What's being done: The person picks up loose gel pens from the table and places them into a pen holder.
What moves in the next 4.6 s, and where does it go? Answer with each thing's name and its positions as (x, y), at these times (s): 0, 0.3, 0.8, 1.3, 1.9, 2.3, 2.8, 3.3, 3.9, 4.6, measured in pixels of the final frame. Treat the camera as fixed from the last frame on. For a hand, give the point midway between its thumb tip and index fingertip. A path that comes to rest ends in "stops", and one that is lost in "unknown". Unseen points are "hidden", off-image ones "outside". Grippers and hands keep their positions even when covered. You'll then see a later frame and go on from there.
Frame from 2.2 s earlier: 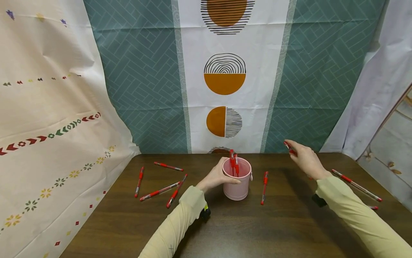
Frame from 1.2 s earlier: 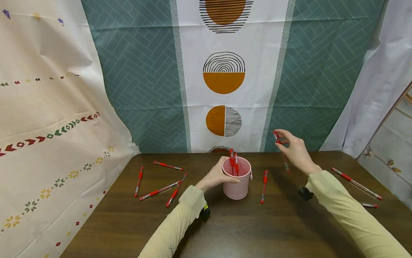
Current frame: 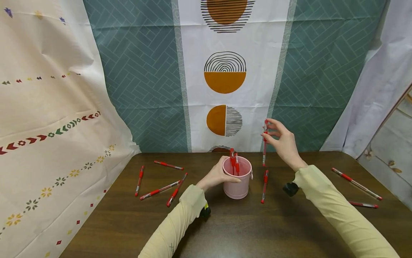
red gel pen: (265, 143) (259, 142) (250, 146) (245, 153) (243, 159) (241, 161) (240, 163) (240, 164) (240, 164) hidden
right hand: (263, 127) (258, 127) (250, 131) (243, 139) (241, 147) (239, 151) (238, 153) (241, 149) (249, 143) (260, 150)

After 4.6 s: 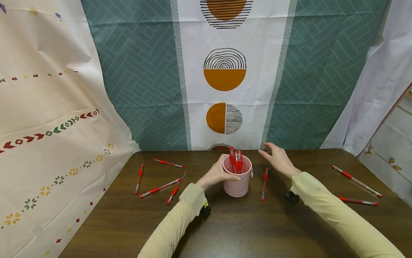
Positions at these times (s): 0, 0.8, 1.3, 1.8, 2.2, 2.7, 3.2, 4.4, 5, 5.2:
red gel pen: (265, 184) (265, 184) (265, 184) (264, 186) (266, 186) (272, 187) (272, 182) (264, 157) (260, 149) (259, 146)
right hand: (260, 148) (265, 170) (264, 173) (263, 174) (265, 174) (263, 174) (263, 166) (259, 141) (257, 133) (256, 130)

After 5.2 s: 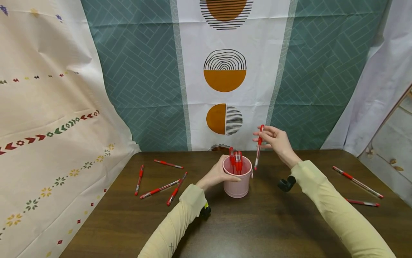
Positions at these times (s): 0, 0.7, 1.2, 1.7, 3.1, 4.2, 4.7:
red gel pen: (259, 147) (259, 138) (253, 141) (247, 151) (242, 161) (239, 163) hidden
right hand: (256, 131) (258, 121) (253, 122) (245, 136) (239, 152) (240, 151) (253, 141)

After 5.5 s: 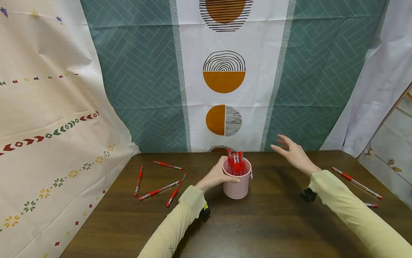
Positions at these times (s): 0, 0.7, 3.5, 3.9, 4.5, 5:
red gel pen: (357, 183) (357, 183) (336, 169) (336, 163) (331, 160) (313, 153)
right hand: (275, 140) (299, 148) (338, 172) (338, 168) (332, 162) (315, 155)

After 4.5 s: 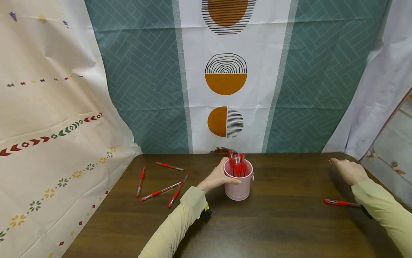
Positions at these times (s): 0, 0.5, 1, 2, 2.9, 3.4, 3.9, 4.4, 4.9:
red gel pen: (332, 161) (313, 154) (302, 150) (280, 143) (272, 146) (266, 142) (261, 140) (254, 146) (252, 151)
right hand: (335, 164) (317, 157) (301, 151) (278, 144) (269, 132) (264, 128) (260, 126) (254, 132) (252, 137)

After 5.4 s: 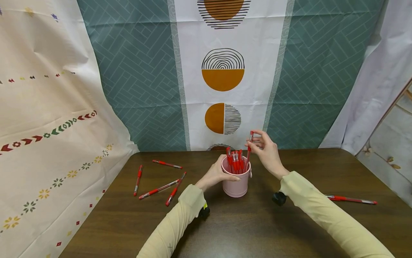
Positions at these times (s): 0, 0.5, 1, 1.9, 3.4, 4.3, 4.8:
red gel pen: (249, 151) (247, 154) (246, 157) (243, 160) stops
right hand: (248, 138) (245, 144) (243, 148) (240, 153) (250, 146) (273, 149) (291, 155)

